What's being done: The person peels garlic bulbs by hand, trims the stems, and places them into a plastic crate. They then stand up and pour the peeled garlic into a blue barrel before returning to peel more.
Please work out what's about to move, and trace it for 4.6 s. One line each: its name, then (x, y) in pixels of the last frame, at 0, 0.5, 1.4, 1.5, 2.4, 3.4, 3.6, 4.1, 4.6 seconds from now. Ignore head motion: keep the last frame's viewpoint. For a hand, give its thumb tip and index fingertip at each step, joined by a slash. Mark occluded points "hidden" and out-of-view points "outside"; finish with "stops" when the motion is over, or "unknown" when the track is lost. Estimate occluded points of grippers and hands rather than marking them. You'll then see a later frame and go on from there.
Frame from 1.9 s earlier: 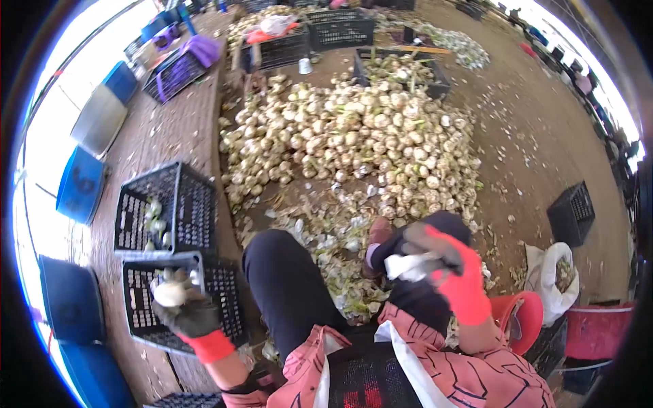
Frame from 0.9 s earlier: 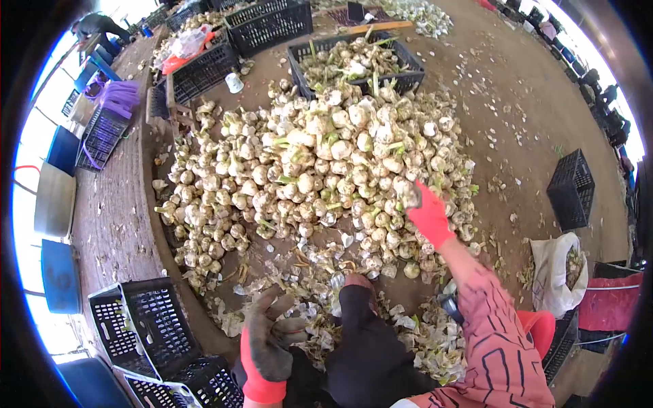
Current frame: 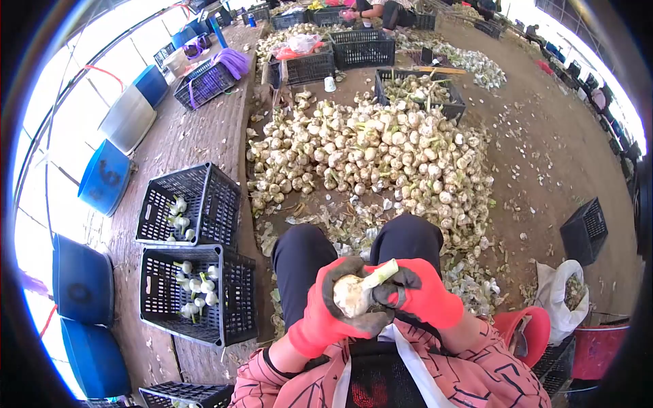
garlic bulb with thin pale stem: (352, 295) (349, 301) (352, 283) (333, 290) (310, 302) (310, 290) (304, 289) (307, 286) (308, 286)
left hand: (381, 319)/(352, 262) (362, 307)/(348, 267) (358, 300)/(334, 258) (323, 278)/(341, 266) (297, 289)/(303, 271) (293, 278)/(313, 271) (288, 280)/(305, 267) (280, 272)/(312, 253) (299, 275)/(306, 257)
right hand: (381, 305)/(364, 269) (375, 308)/(370, 285) (369, 306)/(374, 283) (364, 314)/(362, 289) (330, 307)/(327, 293) (342, 307)/(342, 300) (333, 305)/(333, 281) (332, 295)/(334, 261) (344, 280)/(332, 255)

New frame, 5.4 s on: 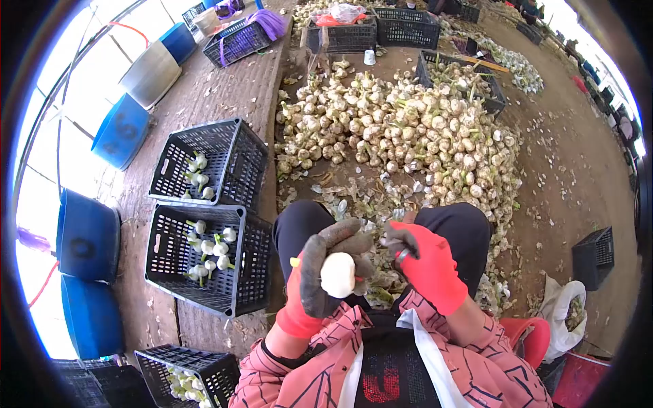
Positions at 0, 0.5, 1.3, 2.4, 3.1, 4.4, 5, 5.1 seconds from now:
large garlic bulb with thick green stem: hidden hidden (466, 168) (370, 277) (378, 282) (350, 293) (343, 296) (344, 294)
left hand: (311, 242)/(350, 228) (208, 226)/(232, 213) (407, 167)/(398, 150) (351, 266)/(380, 251) (368, 279)/(390, 268) (359, 309)/(354, 252) (337, 284)/(346, 262) (338, 284)/(343, 260)
right hand: (398, 254)/(393, 226) (482, 229)/(478, 225) (484, 175)/(479, 170) (395, 280)/(394, 245) (411, 268)/(407, 246) (378, 290)/(367, 276) (377, 295)/(372, 283) (368, 301)/(368, 284)

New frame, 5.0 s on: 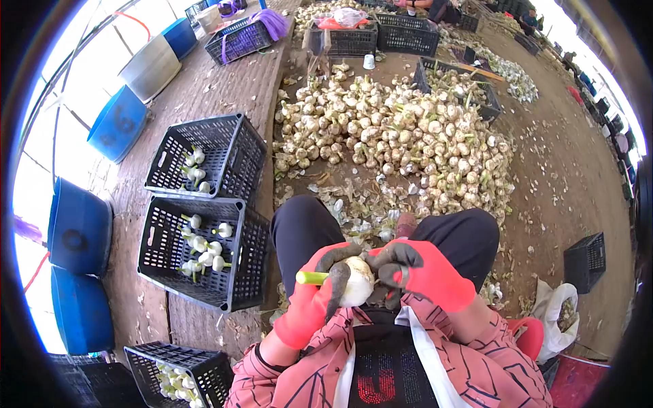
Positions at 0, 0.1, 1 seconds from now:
large garlic bulb with thick green stem: (352, 282) (352, 280) (329, 267)
left hand: (347, 269)/(353, 249) (347, 269)/(350, 248) (289, 248)/(340, 230)
right hand: (388, 278)/(379, 269) (376, 287)/(375, 270) (396, 256)/(377, 233)

